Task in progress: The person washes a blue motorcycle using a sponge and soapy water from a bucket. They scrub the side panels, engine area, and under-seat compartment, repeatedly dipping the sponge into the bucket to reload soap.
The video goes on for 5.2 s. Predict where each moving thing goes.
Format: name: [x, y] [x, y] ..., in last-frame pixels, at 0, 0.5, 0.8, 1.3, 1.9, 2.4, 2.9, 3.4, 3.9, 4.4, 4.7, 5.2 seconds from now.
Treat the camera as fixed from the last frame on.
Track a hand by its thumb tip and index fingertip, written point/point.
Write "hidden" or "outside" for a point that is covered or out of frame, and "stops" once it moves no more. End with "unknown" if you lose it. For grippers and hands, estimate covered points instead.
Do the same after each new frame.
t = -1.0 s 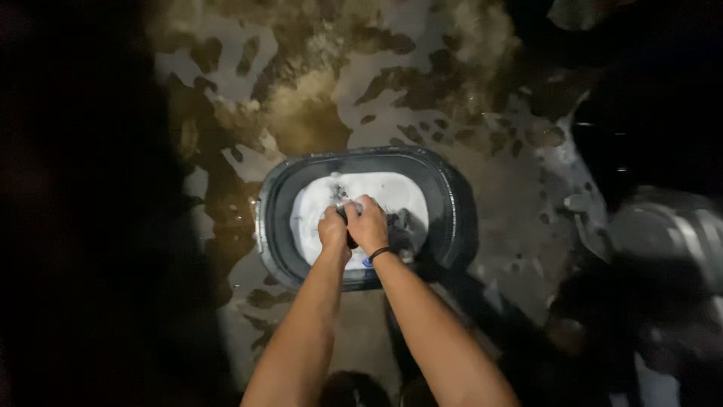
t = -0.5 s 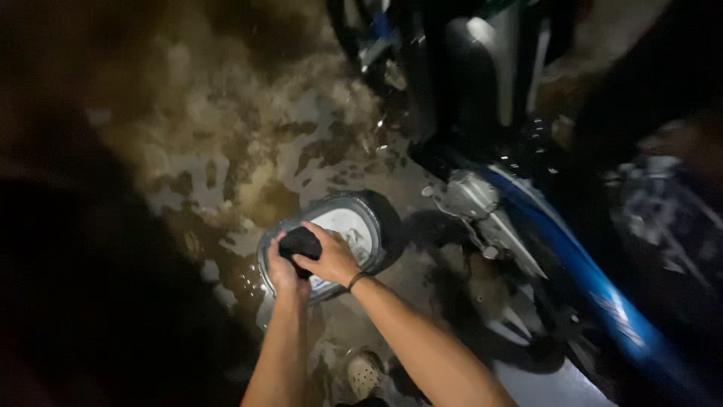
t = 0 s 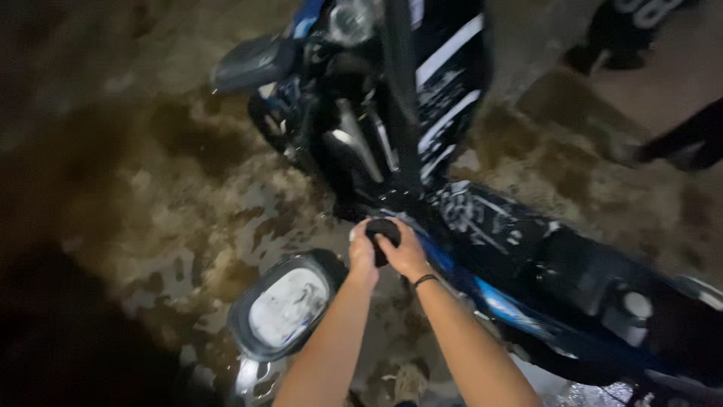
black sponge: [382, 239] [535, 231] [599, 248] [581, 239] [576, 242] [558, 214] [518, 179] [585, 203] [573, 206] [578, 200] [550, 217] [541, 238]
left hand: [362, 225]/[370, 220] [521, 216]/[517, 208] [587, 236]/[569, 227] [541, 248]/[533, 232] [550, 231]/[542, 213] [532, 211]/[529, 189] [526, 228]/[518, 218] [529, 217]/[526, 208] [520, 211]/[519, 201] [518, 207]/[519, 201] [525, 205]/[521, 204] [525, 218]/[527, 209]
right hand: [380, 236]/[390, 217] [551, 232]/[559, 218] [605, 260]/[619, 234] [576, 244]/[583, 226] [567, 246]/[565, 227] [549, 218]/[553, 199] [505, 179]/[512, 172] [556, 200]/[561, 194] [544, 212]/[558, 198] [553, 207]/[565, 201] [542, 232]/[540, 217] [527, 248]/[534, 239]

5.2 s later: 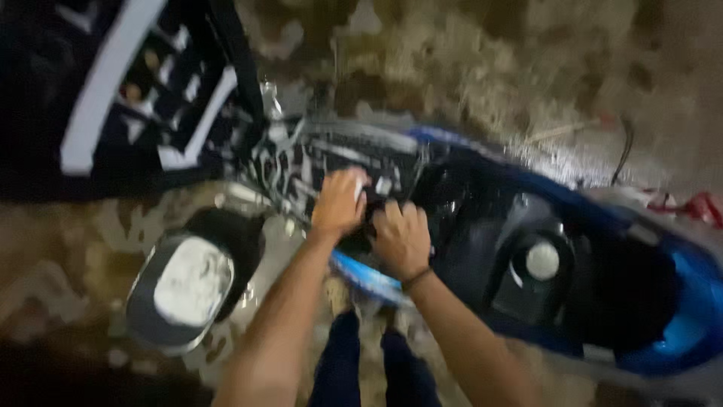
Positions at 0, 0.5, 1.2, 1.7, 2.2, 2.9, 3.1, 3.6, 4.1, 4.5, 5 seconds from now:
black sponge: [386, 222] [467, 204] [386, 250] [316, 230] [342, 237] [455, 277] [469, 219] [467, 258] [469, 172] [504, 210] [537, 286]
left hand: [365, 197]/[366, 182] [368, 199]/[371, 183] [370, 200]/[372, 185] [331, 190]/[342, 181] [321, 204]/[326, 181] [438, 244]/[440, 219] [439, 240]/[437, 217] [440, 240]/[438, 217] [443, 242]/[438, 213] stops
right hand: [370, 242]/[377, 227] [449, 208]/[462, 208] [361, 272]/[357, 247] [303, 249]/[299, 221] [326, 245]/[340, 223] [434, 284]/[450, 256] [454, 209]/[471, 196] [454, 236]/[471, 226] [456, 169]/[472, 159] [487, 203]/[507, 193] [520, 273]/[536, 275]

